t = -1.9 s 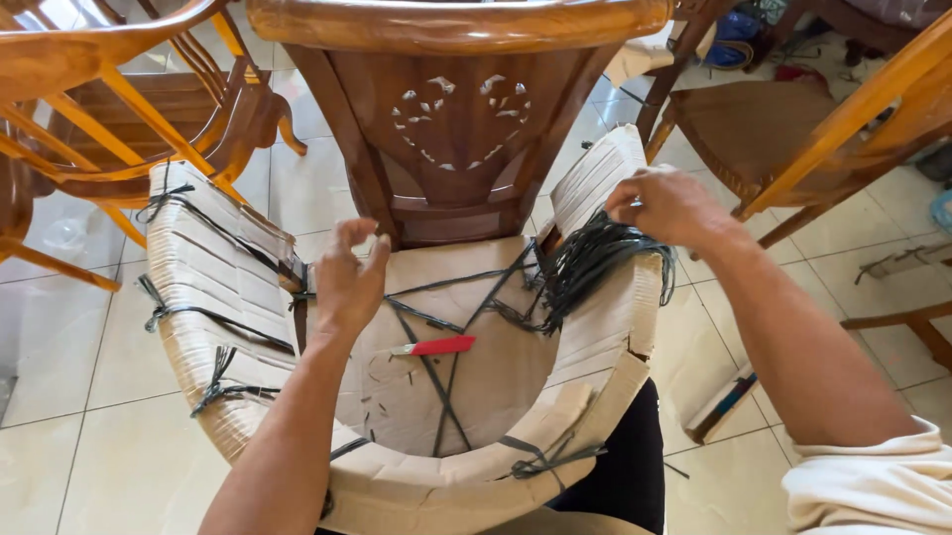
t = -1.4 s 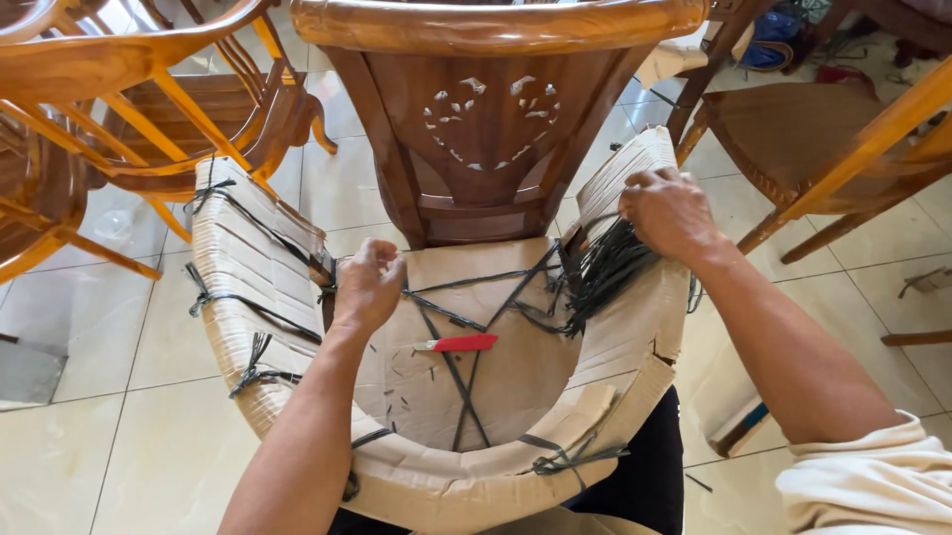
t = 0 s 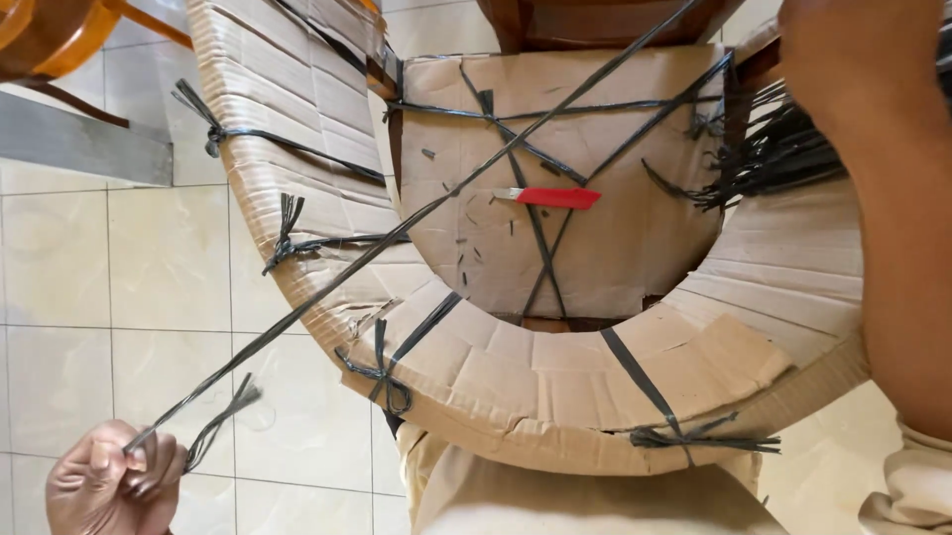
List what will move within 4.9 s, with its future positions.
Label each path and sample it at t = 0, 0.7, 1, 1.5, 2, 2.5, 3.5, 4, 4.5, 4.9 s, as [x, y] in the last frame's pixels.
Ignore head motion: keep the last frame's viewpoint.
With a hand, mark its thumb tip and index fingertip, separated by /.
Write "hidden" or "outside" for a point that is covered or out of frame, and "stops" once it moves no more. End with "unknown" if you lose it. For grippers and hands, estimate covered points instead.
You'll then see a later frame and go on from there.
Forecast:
black plastic twine strand: [402, 230] [525, 145] [429, 328] [358, 227] [410, 249] [433, 219] [421, 254] [429, 166] [430, 260] [492, 295]
left hand: [102, 448]/[138, 465] [148, 301]/[128, 284] [441, 300]/[449, 263] [206, 252]/[247, 225] [325, 287]/[338, 263] [350, 296]/[353, 233] [328, 259]/[383, 245] [246, 280]/[294, 321] [401, 291]/[409, 288] [361, 344]/[379, 352]
right hand: [810, 14]/[794, 29] [839, 69]/[833, 63] [387, 297]/[418, 242] [441, 202]/[421, 205] [460, 216]/[468, 233] [459, 218]/[474, 237] [459, 235]/[483, 246] [572, 66]/[583, 94] [441, 235]/[398, 150] [440, 277]/[449, 282]

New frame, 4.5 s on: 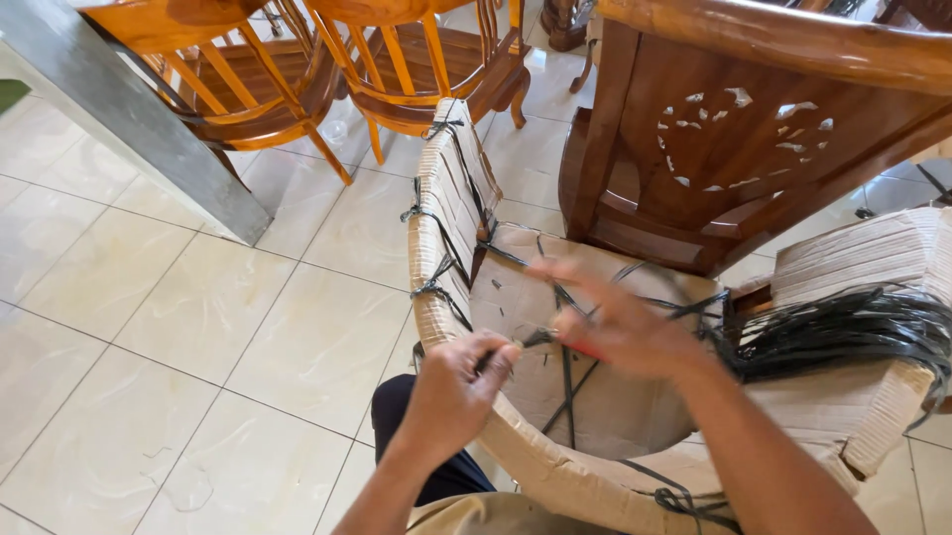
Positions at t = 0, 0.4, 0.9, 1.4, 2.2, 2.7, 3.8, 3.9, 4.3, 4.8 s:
black plastic twine strand: [538, 339] [563, 381] [595, 377] [621, 403] [615, 391] [500, 506] [527, 455] [527, 454] [539, 438] [544, 430]
left hand: [513, 351]/[512, 356] [466, 382]/[469, 397] [422, 425]/[435, 439] [517, 505]/[519, 491] [528, 524]/[532, 504] outside [535, 466]/[537, 446] [529, 472]/[535, 449] [504, 440]/[522, 432] [527, 450]/[533, 457]
right hand: [560, 320]/[539, 272] [531, 358]/[527, 370] [562, 339]/[565, 340] [560, 443]/[549, 447] [579, 446]/[587, 447] [590, 425]/[600, 426] [537, 460]/[524, 432] [545, 452]/[528, 434] [553, 429]/[563, 429] [552, 403]/[569, 401]

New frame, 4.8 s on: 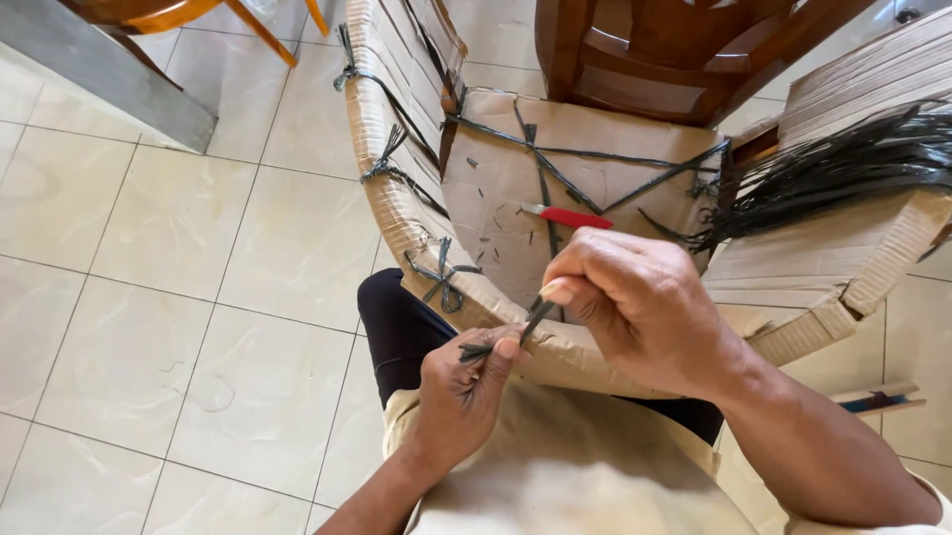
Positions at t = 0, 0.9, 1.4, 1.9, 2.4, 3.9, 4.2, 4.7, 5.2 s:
black plastic twine strand: [533, 320] [516, 342] [519, 338] [508, 376] [510, 357] [483, 331] [467, 309] stops
left hand: [514, 342]/[522, 347] [512, 345]/[514, 349] [480, 331]/[486, 353] [481, 370]/[468, 373] [511, 371]/[494, 382] [508, 340]/[513, 344] [499, 329]/[490, 321] [510, 349]/[475, 333] [509, 352]/[494, 353]
right hand: [541, 291]/[561, 286] [529, 358]/[516, 333] [534, 373]/[500, 344] [522, 364]/[523, 365] [527, 340]/[522, 333] [530, 331]/[514, 324] [514, 350]/[518, 333] [515, 328]/[522, 316] [517, 330]/[519, 313]

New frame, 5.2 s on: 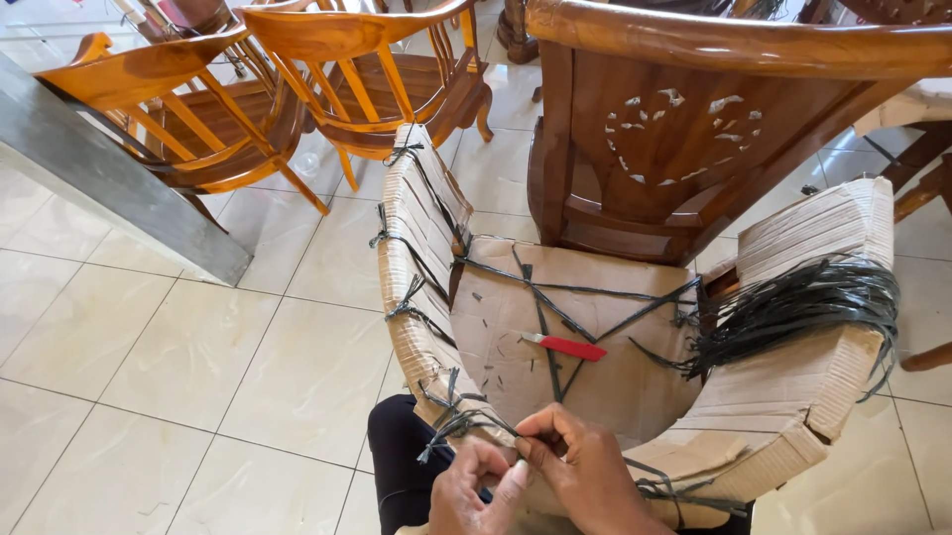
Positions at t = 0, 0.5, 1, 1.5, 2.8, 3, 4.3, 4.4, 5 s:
black plastic twine strand: [479, 425] [500, 447] [499, 453] [462, 443] [487, 438] [487, 439] [511, 450] [510, 451] [526, 460]
left hand: [518, 470]/[504, 472] [513, 472]/[490, 434] [519, 480]/[488, 442] [510, 477]/[493, 448] [530, 466]/[512, 455] [531, 465]/[513, 454] [541, 496]/[515, 461] [541, 490]/[518, 460] [522, 486]/[514, 487]
right hand: [524, 446]/[526, 430] [525, 454]/[522, 441] [530, 473]/[518, 450] [530, 473]/[524, 451] [518, 453]/[532, 464] [518, 451]/[533, 463] [526, 452]/[543, 475] [525, 453]/[538, 473] [519, 442]/[541, 437]

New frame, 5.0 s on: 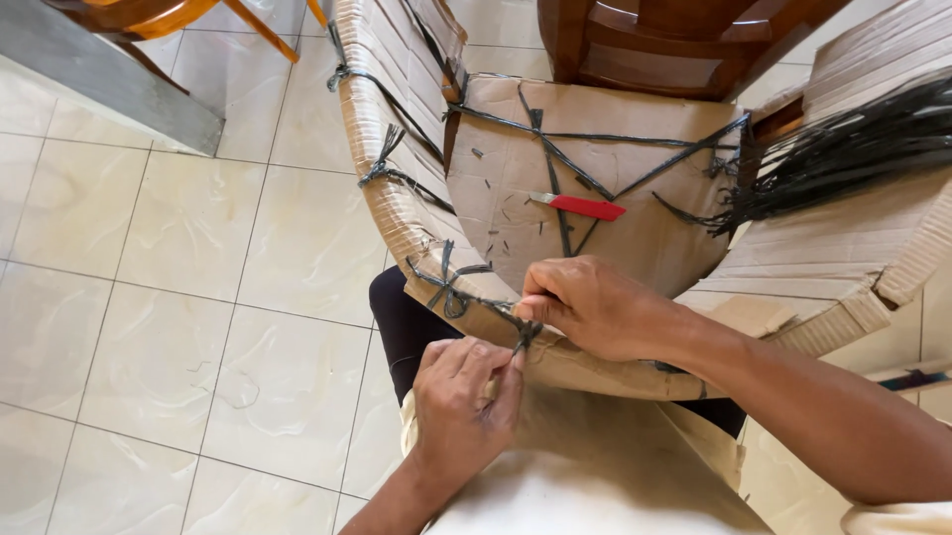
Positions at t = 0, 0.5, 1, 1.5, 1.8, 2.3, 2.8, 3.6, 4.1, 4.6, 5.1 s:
black plastic twine strand: hidden hidden hidden hidden hidden [688, 20] [626, 119] [583, 11] [592, 202] [545, 198] [545, 200]
left hand: [519, 357]/[510, 359] [515, 392]/[516, 385] [659, 296]/[631, 273] [717, 85]/[690, 119] [715, 96]/[670, 125] [664, 66]/outside [625, 27]/[628, 69] [407, 2]/[419, 12] [623, 57]/[617, 67] [631, 58]/[623, 75] [634, 54]/[621, 77]
right hand: [515, 312]/[541, 304] [516, 300]/[540, 295] [606, 267]/[593, 254] outside [928, 78]/[930, 71] [678, 16]/outside [633, 57]/[635, 59] outside/[718, 10] [663, 46]/[657, 53] [675, 27]/[654, 38] [668, 38]/[656, 58]

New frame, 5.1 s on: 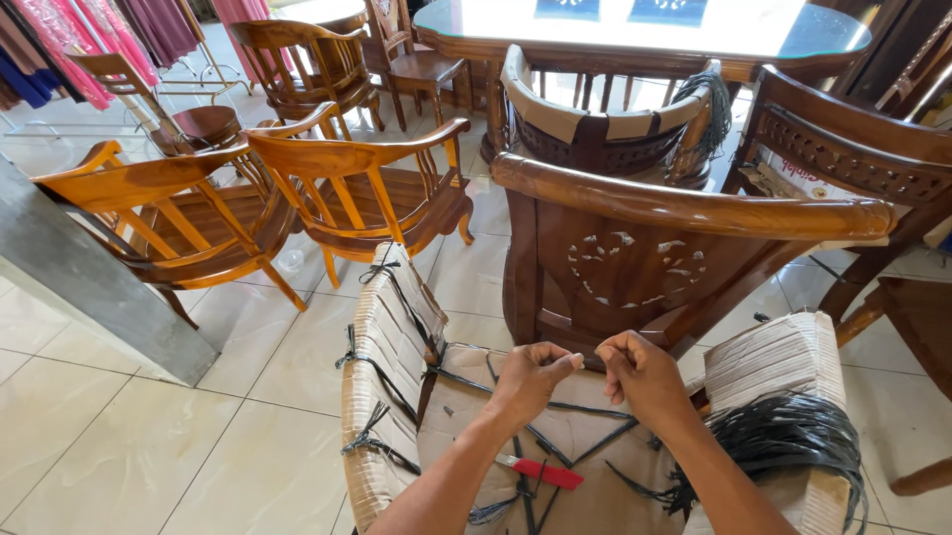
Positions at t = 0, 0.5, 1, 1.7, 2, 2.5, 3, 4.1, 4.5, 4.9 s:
black plastic twine strand: [519, 461] [519, 458] [522, 456] [526, 461] [523, 462] [525, 460] [516, 466] [498, 464] [503, 481] outside
left hand: [579, 357]/[573, 369] [588, 370]/[583, 371] [580, 356]/[575, 371] [584, 362]/[577, 370] [587, 367]/[580, 374] [589, 365]/[582, 376] [588, 377]/[583, 377] [595, 532]/[591, 532] outside outside
right hand: [602, 348]/[597, 358] [607, 339]/[617, 371] [602, 355]/[599, 361] [608, 341]/[618, 374] [616, 334]/[629, 383] [630, 323]/[640, 375] [627, 330]/[638, 372] outside outside outside

